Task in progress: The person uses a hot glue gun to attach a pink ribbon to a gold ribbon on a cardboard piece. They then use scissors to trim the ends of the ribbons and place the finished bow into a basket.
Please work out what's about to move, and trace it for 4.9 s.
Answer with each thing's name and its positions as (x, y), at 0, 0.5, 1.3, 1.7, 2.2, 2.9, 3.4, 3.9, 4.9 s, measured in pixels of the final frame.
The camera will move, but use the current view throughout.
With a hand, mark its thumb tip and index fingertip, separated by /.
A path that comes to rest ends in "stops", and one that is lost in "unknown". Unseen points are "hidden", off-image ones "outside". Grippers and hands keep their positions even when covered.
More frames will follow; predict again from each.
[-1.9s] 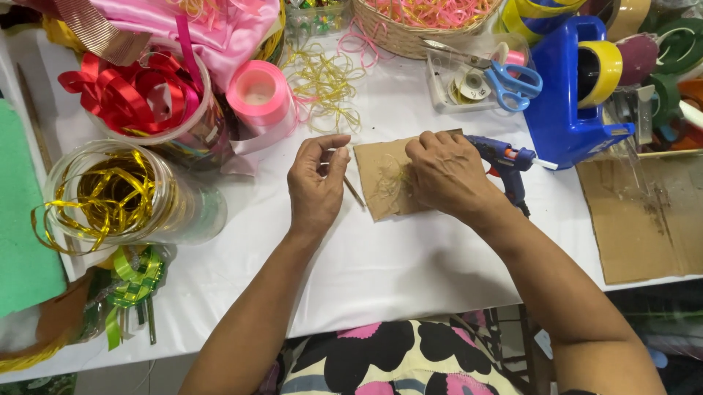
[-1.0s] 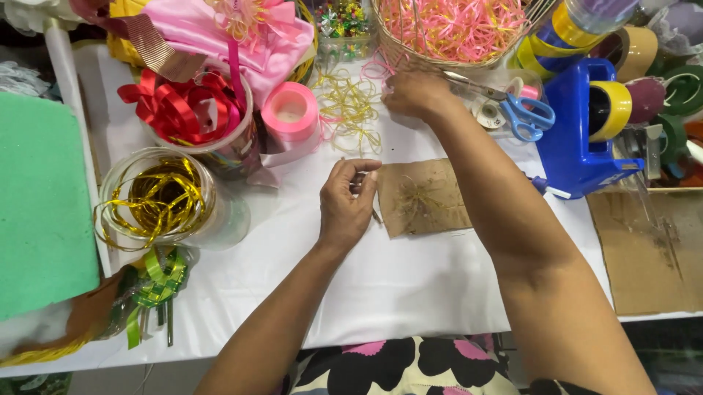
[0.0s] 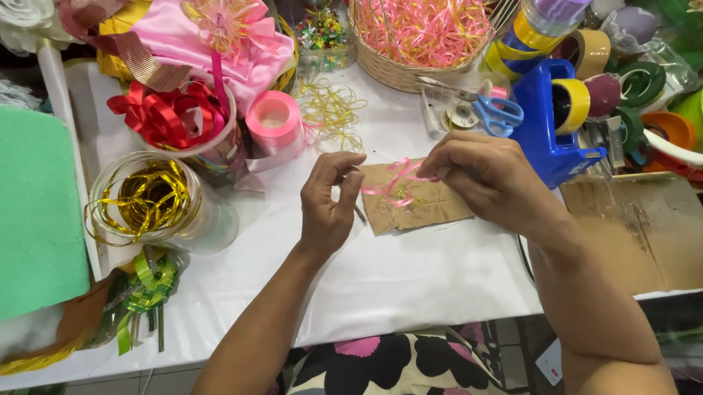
pink ribbon bow: (395, 182) (395, 179) (419, 199) (378, 170) (392, 205) (393, 202) stops
blue hot glue gun: (498, 174) (498, 174) (498, 174) (496, 176) (507, 178) (452, 198) stops
left hand: (355, 172)/(361, 161) (390, 193)/(385, 174) (394, 198)/(397, 198) (369, 174)/(367, 173) (381, 212)/(382, 210) (380, 218)/(386, 217) (381, 217)/(383, 219) stops
right hand: (441, 165)/(425, 177) (436, 178)/(418, 182) (455, 227)/(446, 217) (511, 202)/(520, 193) (493, 200)/(496, 193) (452, 214)/(473, 219) (453, 215)/(468, 220) (449, 208)/(461, 217) (447, 207)/(461, 217)

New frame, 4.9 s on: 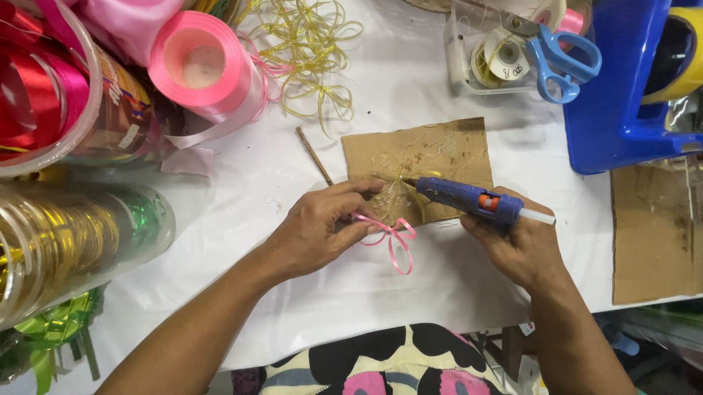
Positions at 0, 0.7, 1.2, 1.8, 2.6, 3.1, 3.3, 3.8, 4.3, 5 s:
pink ribbon bow: (392, 232) (392, 233) (395, 234) (388, 212) (415, 182) (409, 176) (409, 174) (402, 173) stops
blue hot glue gun: (473, 201) (540, 192) (532, 157) (537, 158) stops
left hand: (376, 226)/(376, 223) (374, 230)/(374, 228) (372, 230)/(376, 230) (371, 214)/(372, 215) (392, 183)/(392, 178) (392, 176)/(394, 168) (390, 172)/(391, 165) (386, 170)/(385, 167) (386, 172)/(382, 169) (375, 173)/(376, 173)
right hand: (463, 210)/(479, 223) (521, 210)/(515, 197) (520, 172)/(515, 162) (523, 186)/(522, 173) (458, 225)/(475, 184) (434, 201)/(425, 193) (435, 195)/(422, 187) (424, 198)/(411, 189) (417, 201)/(409, 188) (580, 87)/(575, 57)

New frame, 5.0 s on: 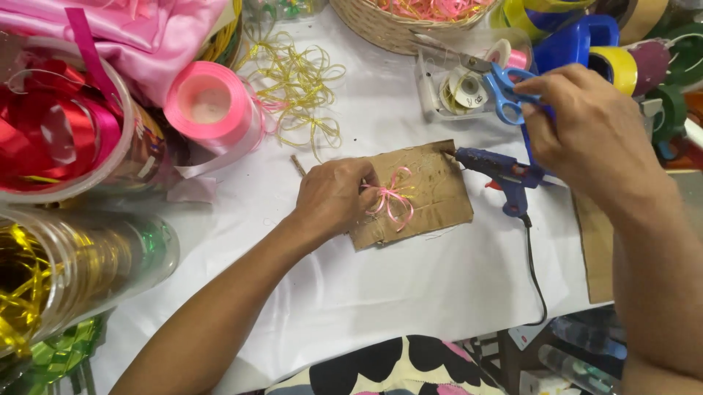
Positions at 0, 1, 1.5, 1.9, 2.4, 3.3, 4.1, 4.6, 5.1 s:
blue-handled scissors: (491, 71) (587, 60) (505, 226) (452, 256) (445, 245) (440, 248) (443, 246) (438, 249) (434, 248)
right hand: (529, 111)/(522, 87) (636, 66)/(656, 77) (540, 261)/(530, 250) (486, 276)/(472, 287) (468, 271)/(465, 262) (461, 273)/(457, 265) (468, 274)/(460, 264) (464, 273)/(456, 267) (456, 273)/(451, 266)

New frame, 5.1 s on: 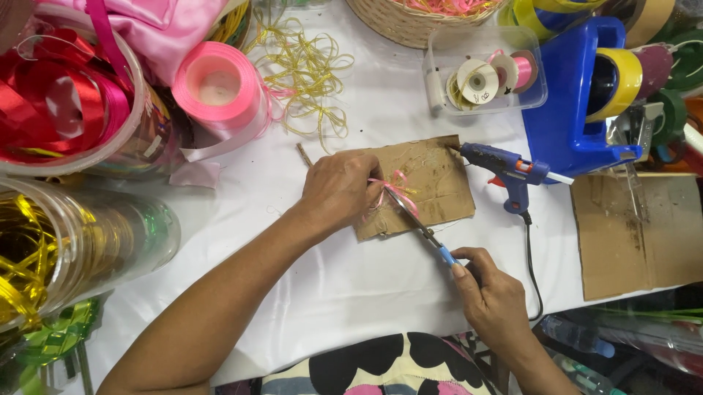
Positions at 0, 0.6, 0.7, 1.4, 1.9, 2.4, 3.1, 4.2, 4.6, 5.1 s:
right hand: (457, 266)/(453, 259) (471, 269)/(464, 261) (468, 270)/(462, 261) (469, 265)/(462, 256) (463, 265)/(455, 260) (463, 268)/(456, 261) (466, 267)/(465, 260) (469, 264)/(461, 253) (457, 264)/(453, 250) (447, 265)/(450, 246)

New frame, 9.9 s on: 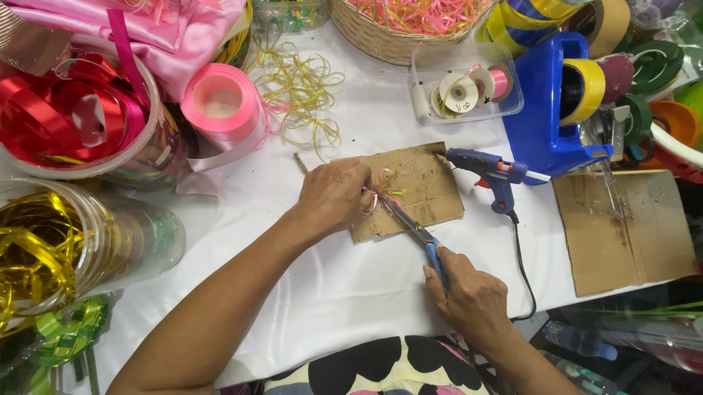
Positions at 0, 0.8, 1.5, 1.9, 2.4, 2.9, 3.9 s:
blue-handled scissors: (425, 237) (426, 237) (426, 237) (427, 236) (428, 237) (430, 236) (441, 237)
right hand: (429, 269)/(439, 247) (430, 269)/(440, 249) (429, 268)/(441, 249) (429, 268)/(441, 249) (436, 264)/(443, 248) (443, 258)/(445, 248) (470, 241)/(450, 244)

